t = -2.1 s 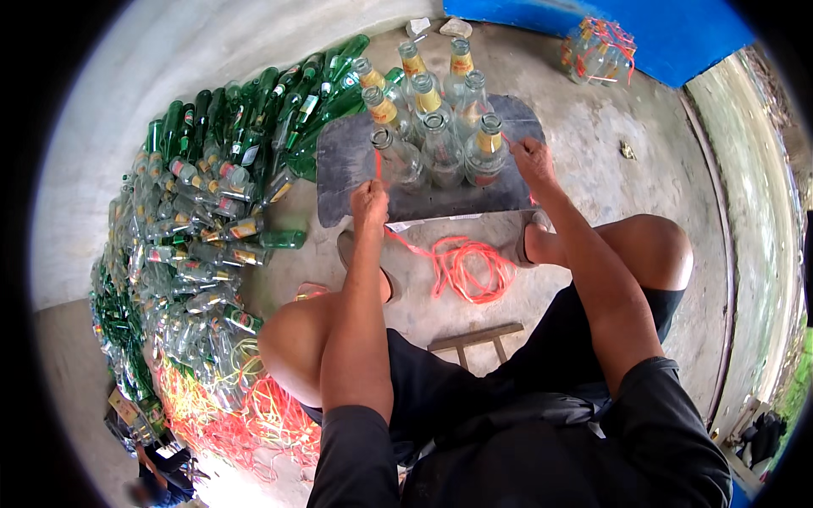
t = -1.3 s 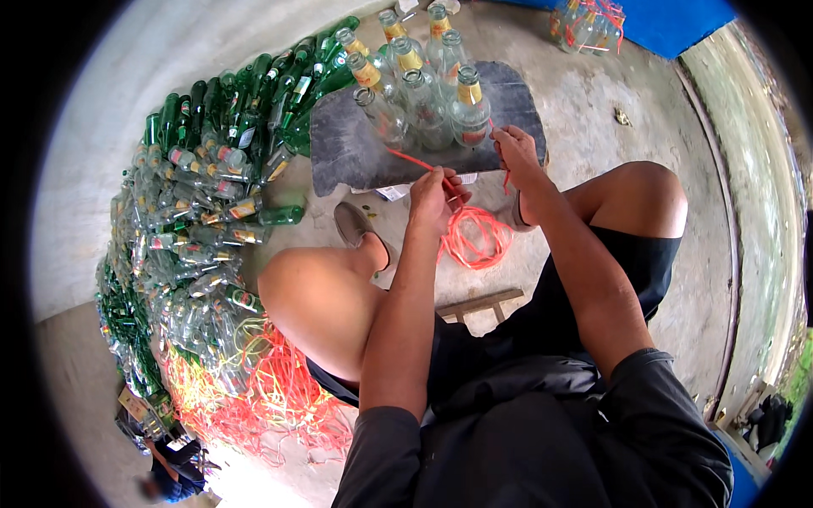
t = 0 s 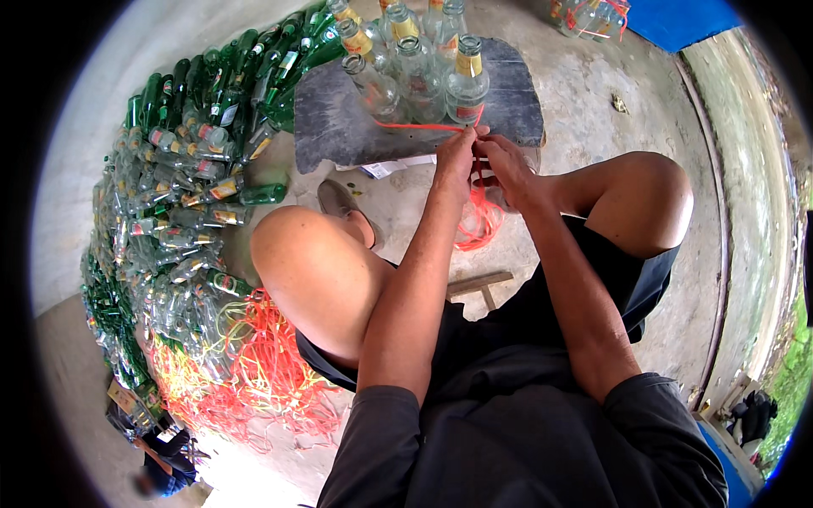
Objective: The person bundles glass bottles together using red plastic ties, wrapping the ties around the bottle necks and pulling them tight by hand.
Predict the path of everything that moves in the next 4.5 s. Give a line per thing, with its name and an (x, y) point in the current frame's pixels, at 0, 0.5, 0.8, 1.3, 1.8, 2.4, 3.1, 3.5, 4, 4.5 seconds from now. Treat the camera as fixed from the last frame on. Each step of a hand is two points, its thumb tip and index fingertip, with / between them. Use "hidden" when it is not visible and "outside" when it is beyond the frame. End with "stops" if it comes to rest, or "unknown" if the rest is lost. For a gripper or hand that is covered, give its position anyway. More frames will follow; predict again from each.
left hand: (469, 128)/(487, 133) (474, 130)/(484, 136) (471, 129)/(478, 136) (473, 136)/(480, 143) (452, 114)/(460, 118) (467, 139)/(461, 129) (470, 133)/(461, 127) (456, 122)/(453, 124) (466, 129)/(461, 128) (464, 128)/(462, 122)
right hand: (480, 140)/(471, 143) (482, 133)/(484, 136) (481, 119)/(485, 121) (481, 117)/(479, 127) (478, 120)/(477, 126) (480, 121)/(482, 128) (480, 119)/(484, 133) (480, 118)/(483, 132) (481, 118)/(483, 130) (488, 110)/(492, 116)

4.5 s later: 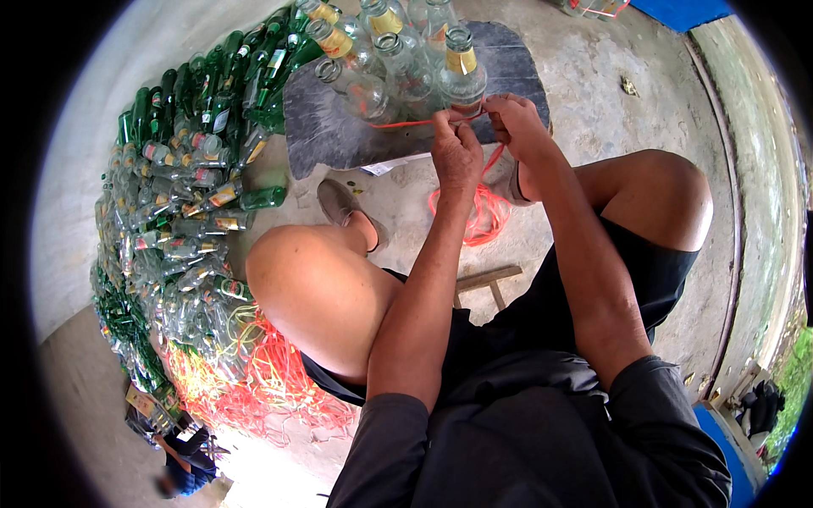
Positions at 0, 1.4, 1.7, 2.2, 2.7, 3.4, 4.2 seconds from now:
left hand: (462, 123)/(459, 117) (467, 119)/(466, 122) (468, 120)/(469, 123) (472, 128)/(477, 132) (477, 121)/(483, 124) (478, 115)/(484, 117) (480, 115)/(480, 125)
right hand: (487, 101)/(492, 107) (487, 90)/(498, 95) (486, 92)/(500, 95) (484, 112)/(500, 117) (483, 119)/(488, 124) (498, 123)/(502, 137) (489, 112)/(486, 120)

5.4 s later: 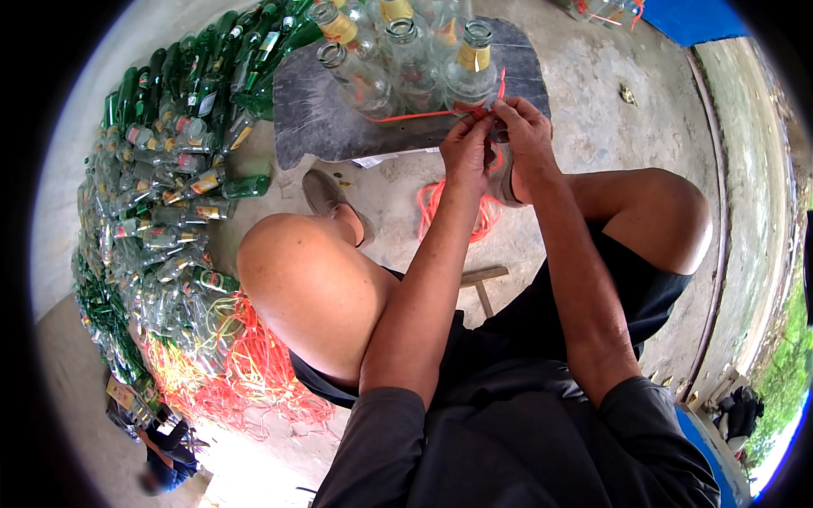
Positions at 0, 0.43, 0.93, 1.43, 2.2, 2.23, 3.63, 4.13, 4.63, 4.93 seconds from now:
left hand: (491, 116)/(487, 112) (489, 112)/(490, 114) (485, 114)/(489, 123) (483, 114)/(477, 124) (477, 113)/(474, 125) (478, 112)/(475, 124) (478, 114)/(474, 119) (474, 113)/(472, 117) stops
right hand: (499, 103)/(492, 106) (492, 102)/(486, 106) (494, 109)/(484, 110) (488, 109)/(480, 113) (485, 111)/(486, 112) (485, 112)/(484, 113) (490, 109)/(487, 116) stops

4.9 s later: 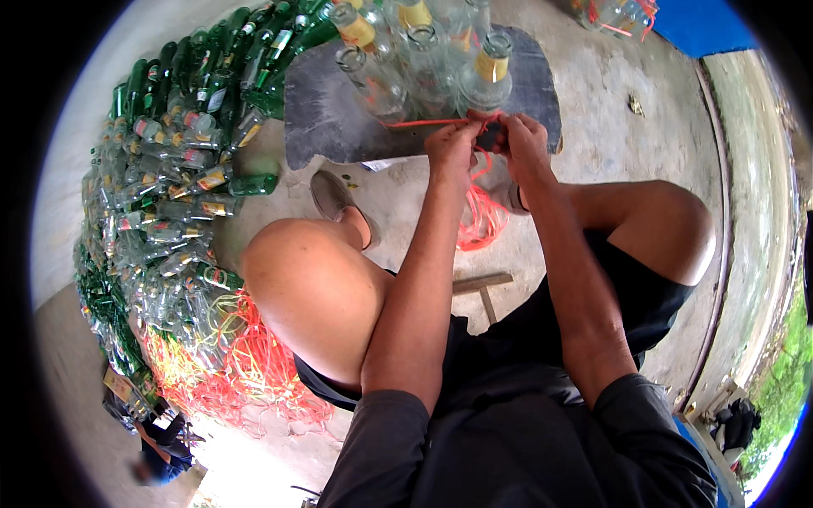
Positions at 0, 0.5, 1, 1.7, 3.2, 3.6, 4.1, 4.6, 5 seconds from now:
bunch of clear glass bottles: (424, 57) (424, 57) (416, 41) (429, 42) (430, 50) (432, 51) (418, 42) (411, 39) (414, 33)
left hand: (483, 120)/(480, 123) (453, 120)/(448, 117) (454, 52)/(417, 38) (450, 51)/(423, 44) (455, 58)/(417, 58) (455, 65)/(419, 61) (453, 81)/(419, 70) (456, 83)/(420, 73) (459, 81)/(427, 73)
right hand: (504, 115)/(498, 122) (546, 96)/(539, 98) (655, 65)/(635, 50) (623, 44)/(618, 40) (486, 56)/(495, 40) (482, 58)/(479, 33) (483, 60)/(489, 43) (468, 11)/outside outside

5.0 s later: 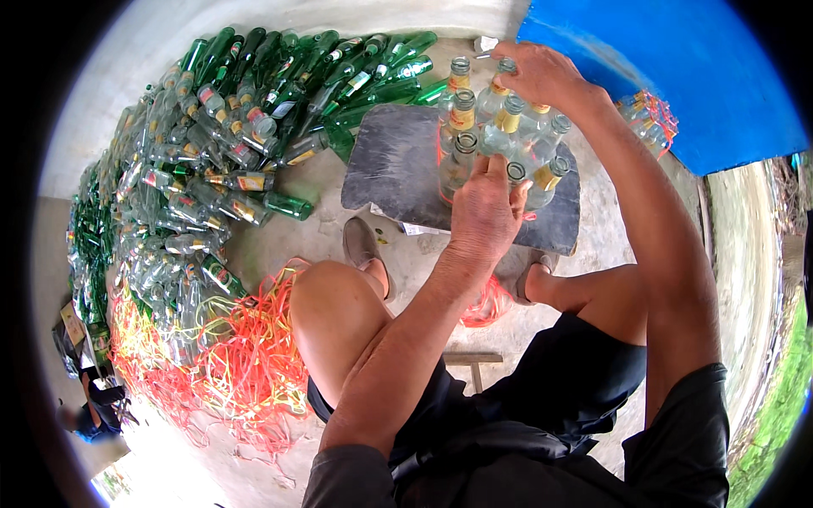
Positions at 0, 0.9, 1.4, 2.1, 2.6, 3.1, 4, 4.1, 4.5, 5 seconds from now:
left hand: (524, 185)/(503, 170) (525, 185)/(503, 166) (522, 187)/(502, 171) (522, 187)/(503, 162) (523, 188)/(504, 169) (522, 189)/(504, 168) (498, 217)/(475, 188) (463, 237)/(442, 219) (314, 259)/(337, 275) (264, 278)/(286, 279)
right hand: (504, 77)/(502, 55) (495, 73)/(506, 56) (509, 113)/(511, 90) (508, 112)/(511, 90) (506, 110)/(512, 89) (508, 106)/(510, 78) (586, 110)/(589, 90) (613, 130)/(614, 112) (633, 187)/(633, 174) (655, 189)/(653, 183)

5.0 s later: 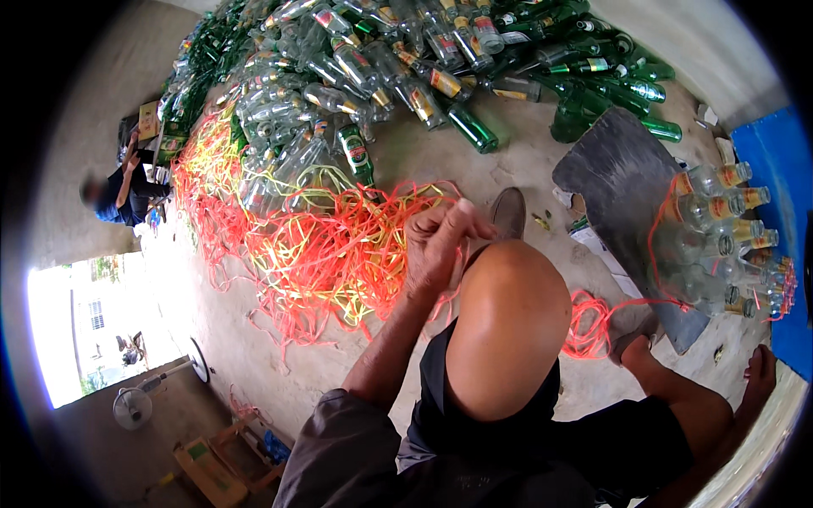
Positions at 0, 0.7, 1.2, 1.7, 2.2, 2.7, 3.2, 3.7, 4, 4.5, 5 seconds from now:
clear glass bottle with yellow label: (385, 67) (385, 67) (385, 67) (397, 65) (408, 72) (409, 82) (417, 120) (456, 185) (500, 289) (733, 496) (729, 466)
left hand: (467, 206)/(486, 222) (415, 111)/(417, 117) (413, 99)/(412, 103) (422, 97)/(422, 103) (428, 100)/(429, 106) (417, 109)/(423, 114) (421, 157)/(427, 167) (424, 187)/(423, 208) (482, 179)/(461, 188) (658, 332)/(644, 321) (718, 385)/(714, 366)
right hand: (759, 354)/(759, 348) (753, 375)/(751, 376) (750, 379)/(749, 379) (750, 376)/(748, 376) (747, 373)/(745, 373) (744, 364)/(741, 364) (742, 356)/(740, 355) (738, 352)/(736, 351) (736, 357)/(735, 355) (671, 362)/(692, 338) (671, 379)/(691, 357)

